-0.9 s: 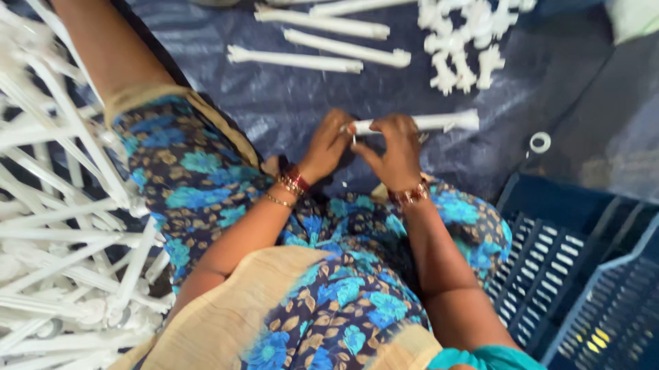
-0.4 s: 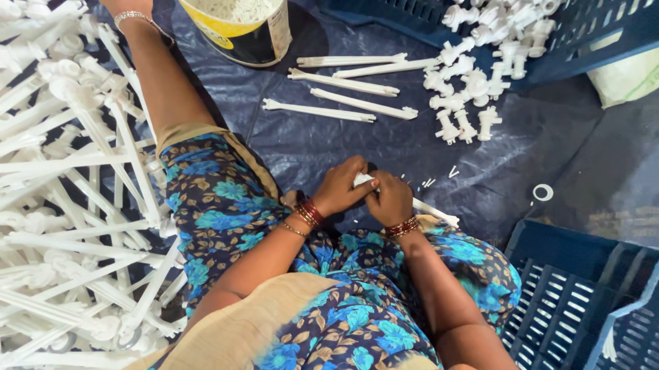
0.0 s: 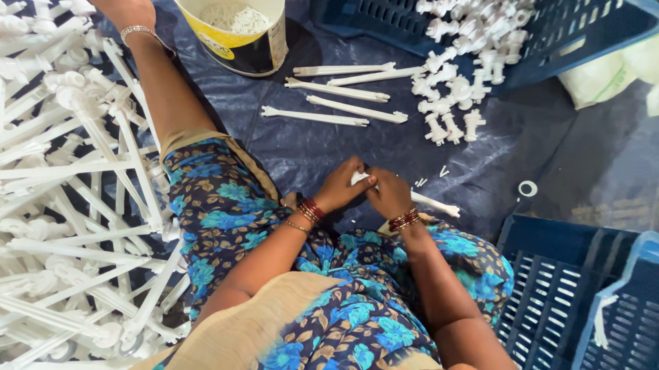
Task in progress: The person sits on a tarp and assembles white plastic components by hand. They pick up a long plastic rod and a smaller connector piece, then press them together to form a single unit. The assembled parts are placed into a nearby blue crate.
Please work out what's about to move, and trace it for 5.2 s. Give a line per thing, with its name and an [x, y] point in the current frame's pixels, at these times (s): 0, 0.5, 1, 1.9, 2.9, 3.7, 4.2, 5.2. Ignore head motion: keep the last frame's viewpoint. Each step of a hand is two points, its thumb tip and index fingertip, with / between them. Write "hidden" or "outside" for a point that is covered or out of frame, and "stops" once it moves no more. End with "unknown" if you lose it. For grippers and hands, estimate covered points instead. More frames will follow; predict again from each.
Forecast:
white plastic rod with connector: [408, 195] [413, 208] [386, 184] hidden hidden hidden hidden hidden
long white plastic rod: [356, 109] [356, 109] [356, 109] [356, 109] [457, 158] [401, 201] [405, 197] [410, 189]
small white plastic connector: [436, 128] [436, 128] [436, 128] [421, 127] [347, 172] [350, 184] stops
left hand: [371, 181]/[360, 174] [367, 190]/[366, 179] [355, 180]/[351, 166] [329, 155]/[330, 154] [354, 175]/[351, 158] [362, 193]/[356, 179] [363, 190]/[364, 175] [359, 187]/[358, 181]
right hand: [367, 185]/[369, 177] [379, 192]/[380, 187] [414, 206]/[426, 196] [415, 135]/[423, 127] [478, 149]/[485, 128] [367, 189]/[367, 177] stops

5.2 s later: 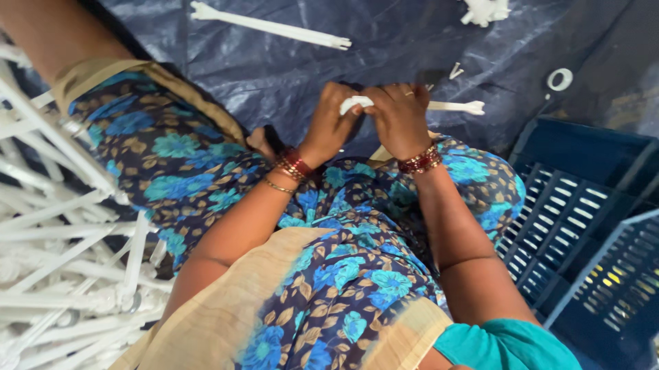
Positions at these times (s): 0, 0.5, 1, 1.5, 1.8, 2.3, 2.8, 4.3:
long white plastic rod: [424, 105] [402, 43] [400, 44] [411, 71] [404, 79] [405, 61] [407, 129] [386, 101]
small white plastic connector: [352, 104] [331, 89] [328, 97] [340, 99] [340, 105] [333, 101] [349, 89] [354, 78]
left hand: [358, 105]/[356, 96] [326, 82]/[330, 73] [320, 84]/[326, 81] [331, 98]/[336, 95] [329, 99]/[338, 99] [333, 101]/[337, 89] [348, 78]/[348, 71] [371, 81]/[360, 67]
right hand: [373, 106]/[372, 88] [454, 71]/[465, 64] [419, 76]/[417, 70] [341, 108]/[346, 106] [345, 109]/[350, 113] [345, 101]/[345, 104] [330, 101]/[347, 85] [356, 100]/[362, 84]

